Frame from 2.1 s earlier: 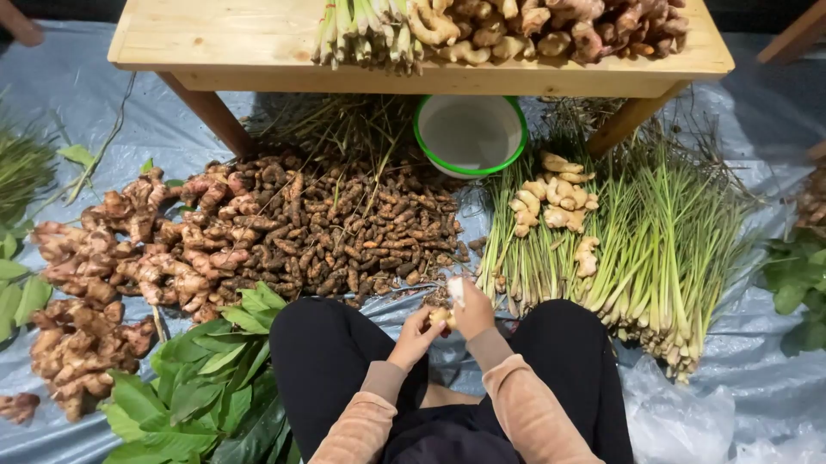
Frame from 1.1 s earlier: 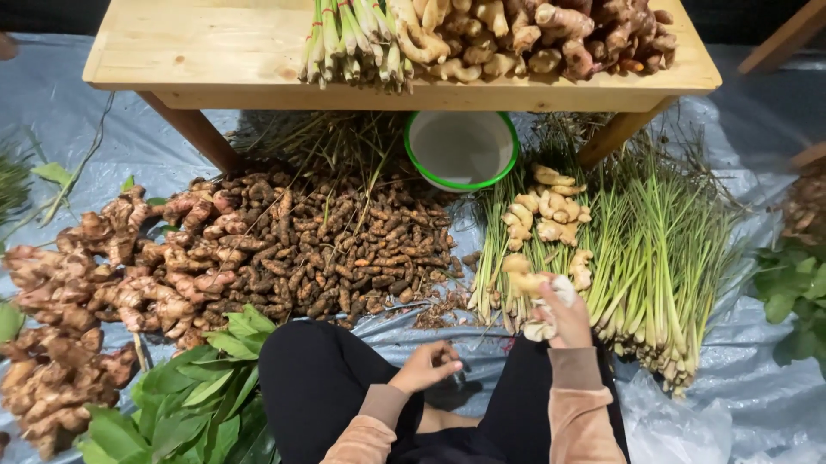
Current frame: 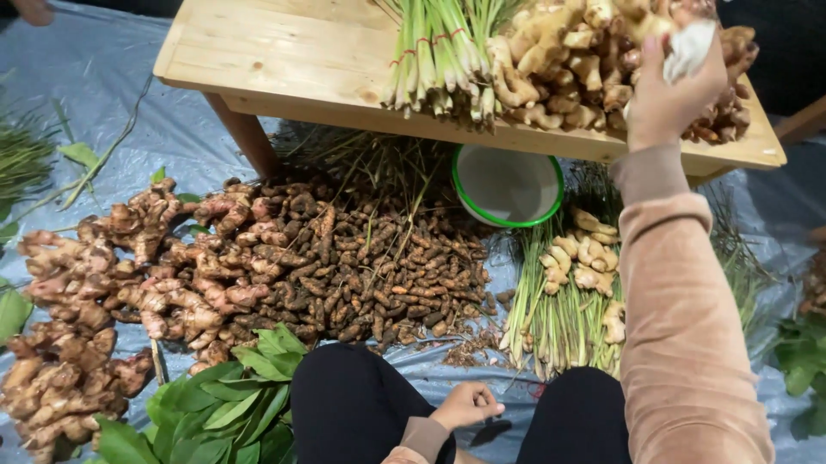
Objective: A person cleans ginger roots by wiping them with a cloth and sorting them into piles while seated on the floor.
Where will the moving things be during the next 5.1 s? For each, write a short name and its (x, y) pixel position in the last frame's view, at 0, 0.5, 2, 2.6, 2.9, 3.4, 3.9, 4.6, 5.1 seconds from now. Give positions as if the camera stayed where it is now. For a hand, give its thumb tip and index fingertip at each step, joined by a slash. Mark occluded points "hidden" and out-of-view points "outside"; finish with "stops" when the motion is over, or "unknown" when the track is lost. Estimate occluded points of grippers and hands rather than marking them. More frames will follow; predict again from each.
small pale ginger root: (641, 22) outside hidden hidden hidden hidden hidden hidden hidden
white cloth: (688, 49) (618, 17) (582, 286) (568, 298) (569, 290) (565, 319) (515, 403) (516, 364) (494, 348)
knobby pale ginger root: (556, 267) (556, 267) (556, 267) (556, 267) (566, 266) (553, 278) (487, 348) (479, 374) (487, 389)
left hand: (500, 409)/(491, 409) (501, 410)/(490, 409) (496, 402)/(490, 400) (495, 399)/(487, 400) (500, 404)/(494, 407) (497, 397)/(488, 396) (482, 380)/(479, 361) (486, 390)/(479, 378) (500, 406)/(495, 389)
right hand: (655, 38)/(693, 16) (595, 13)/outside (569, 291)/(577, 277) (557, 298)/(576, 283) (562, 290)/(578, 281) (572, 289)/(565, 295) (512, 368)/(499, 370) (511, 368)/(511, 349) (495, 356)/(496, 346)

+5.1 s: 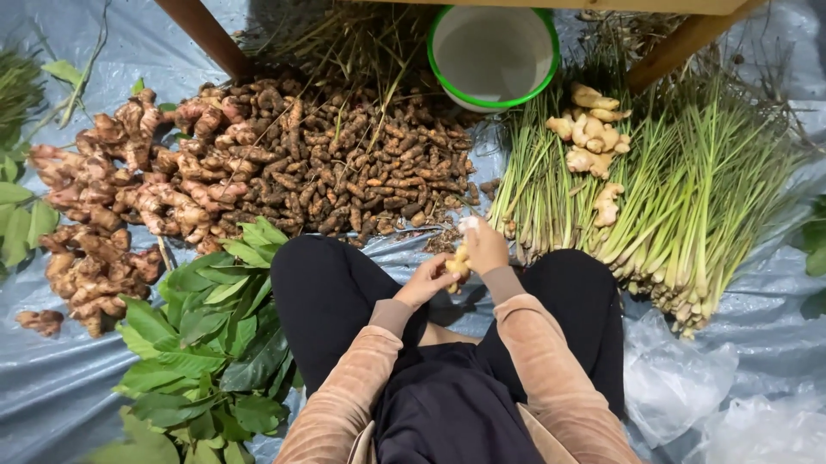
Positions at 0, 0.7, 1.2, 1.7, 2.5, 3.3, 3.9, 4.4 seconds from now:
white cloth: (469, 226) (481, 217) (486, 214) (478, 213) (500, 218) (456, 237) (458, 230) (492, 216)
knobby pale ginger root: (458, 264) (455, 249) (457, 238) (463, 253) (463, 239) (430, 232) (465, 277) (468, 258)
left hand: (461, 277)/(460, 262) (424, 242)/(453, 255) (444, 257)/(441, 246) (454, 263)/(451, 253) (443, 255)/(444, 247) (432, 246)/(430, 235) (464, 279)/(465, 269) (455, 269)/(455, 262)
right hand: (467, 233)/(472, 223) (476, 218)/(475, 211) (480, 207)/(477, 206) (480, 220)/(488, 210) (512, 211)/(510, 211) (455, 232)/(455, 240) (462, 234)/(460, 227) (504, 206)/(496, 195)

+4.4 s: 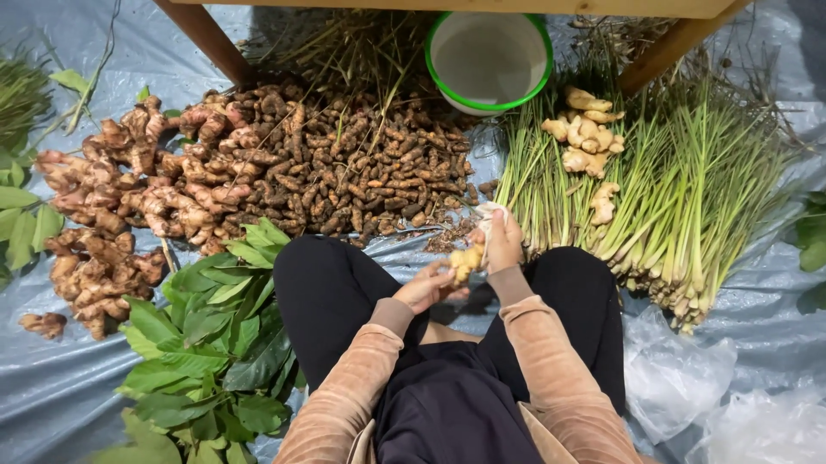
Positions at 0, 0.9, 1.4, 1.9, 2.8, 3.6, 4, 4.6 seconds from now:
white cloth: (489, 218) (482, 223) (453, 237) (472, 225) (438, 252) (475, 231) (480, 236) (462, 231)
knobby pale ginger root: (466, 260) (458, 255) (444, 259) (456, 263) (439, 267) (458, 259) (466, 267) (456, 264)
right hand: (501, 208)/(493, 198) (483, 216)/(482, 215) (452, 235)/(458, 238) (478, 226)/(475, 229) (437, 258)/(440, 251) (479, 218)/(474, 232) (491, 211)/(482, 225) (466, 227)/(463, 224)

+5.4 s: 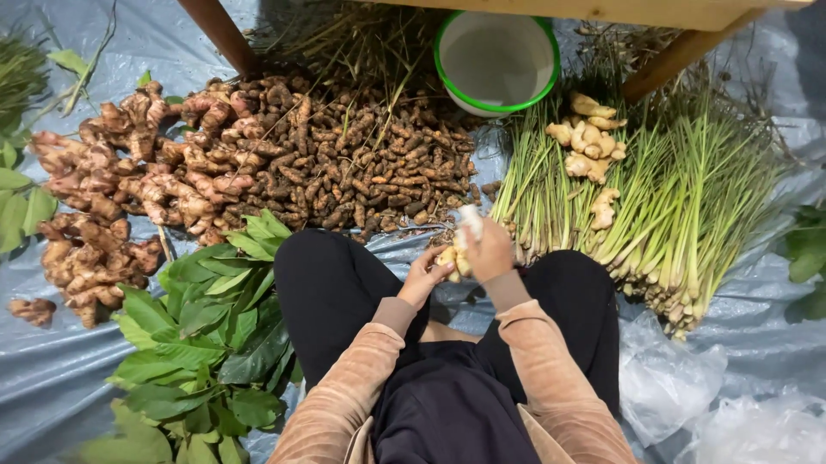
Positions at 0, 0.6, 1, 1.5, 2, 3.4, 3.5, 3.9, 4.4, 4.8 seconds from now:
white cloth: (470, 220) (444, 237) (458, 225) (444, 235) (484, 212) (514, 231) (516, 241) (512, 223) (534, 210) (435, 222)
knobby pale ginger root: (453, 259) (448, 262) (453, 263) (444, 261) (450, 245) (447, 244) (450, 245) (449, 247) (451, 247) (443, 265)
right hand: (463, 228)/(475, 226) (447, 251)/(451, 241) (460, 237)/(464, 234) (448, 250)/(451, 237) (478, 223)/(493, 207) (528, 212)/(526, 206) (519, 224)/(519, 215) (515, 224)/(516, 218) (555, 189)/(556, 185) (440, 235)/(434, 227)

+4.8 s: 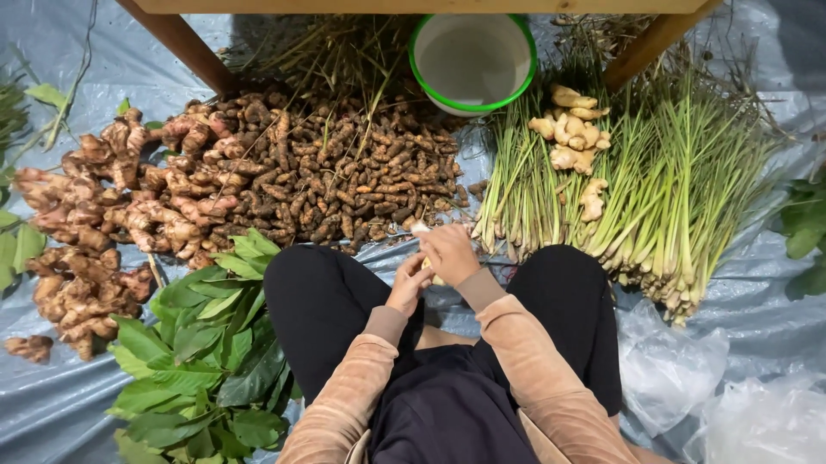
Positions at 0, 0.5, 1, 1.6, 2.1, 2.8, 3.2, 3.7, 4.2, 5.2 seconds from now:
white cloth: (421, 229) (467, 229) (438, 222) (437, 233) (447, 236) (456, 221) (442, 220) (430, 225) (414, 232) (439, 226)
knobby pale ginger root: (432, 271) (452, 260) (433, 250) (421, 240) (433, 246) (447, 260) (448, 262) (434, 274) (415, 256) (436, 260)
left hand: (435, 267)/(432, 255) (447, 273)/(441, 254) (432, 262)/(426, 246) (426, 259)/(418, 245) (431, 263)/(425, 247) (436, 272)/(441, 261) (440, 273)/(444, 262) (422, 255)/(443, 261) (400, 248)/(435, 254) (434, 261)/(440, 256)
right hand: (427, 241)/(421, 234) (475, 214)/(469, 209) (438, 223)/(444, 215) (429, 238)/(436, 224) (452, 224)/(449, 230) (460, 212)/(459, 229) (460, 209)/(439, 230) (425, 234)/(437, 245) (417, 244)/(427, 247) (447, 237)/(450, 226)

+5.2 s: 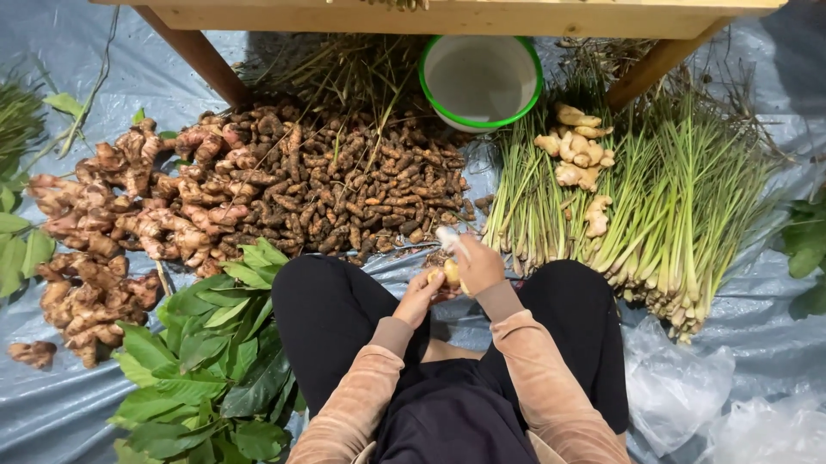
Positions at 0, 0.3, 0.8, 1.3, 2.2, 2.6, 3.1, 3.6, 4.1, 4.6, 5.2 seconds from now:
white cloth: (449, 240) (484, 220) (473, 233) (438, 244) (447, 228) (470, 234) (442, 242) (464, 242) (428, 252) (477, 234) (469, 255)
knobby pale ginger root: (445, 273) (454, 262) (457, 273) (449, 269) (434, 261) (443, 265) (434, 264) (435, 264) (421, 261) (430, 259) (431, 259)
left hand: (443, 275)/(449, 270) (432, 268)/(440, 264) (442, 276)/(447, 267) (433, 269)/(454, 286) (440, 276)/(437, 262) (439, 277)/(433, 256) (423, 265)/(427, 255) (417, 264)/(426, 257) (423, 267)/(423, 257) (415, 262)/(419, 250) (418, 263)/(422, 250)
right hand: (457, 252)/(460, 240) (486, 233)/(482, 230) (481, 231)/(472, 236) (441, 253)/(441, 249) (448, 247)/(448, 245) (477, 236)/(476, 232) (453, 250)/(450, 242) (470, 242)/(466, 243) (433, 254)/(426, 249) (482, 235)/(479, 233) (452, 255)/(452, 246)

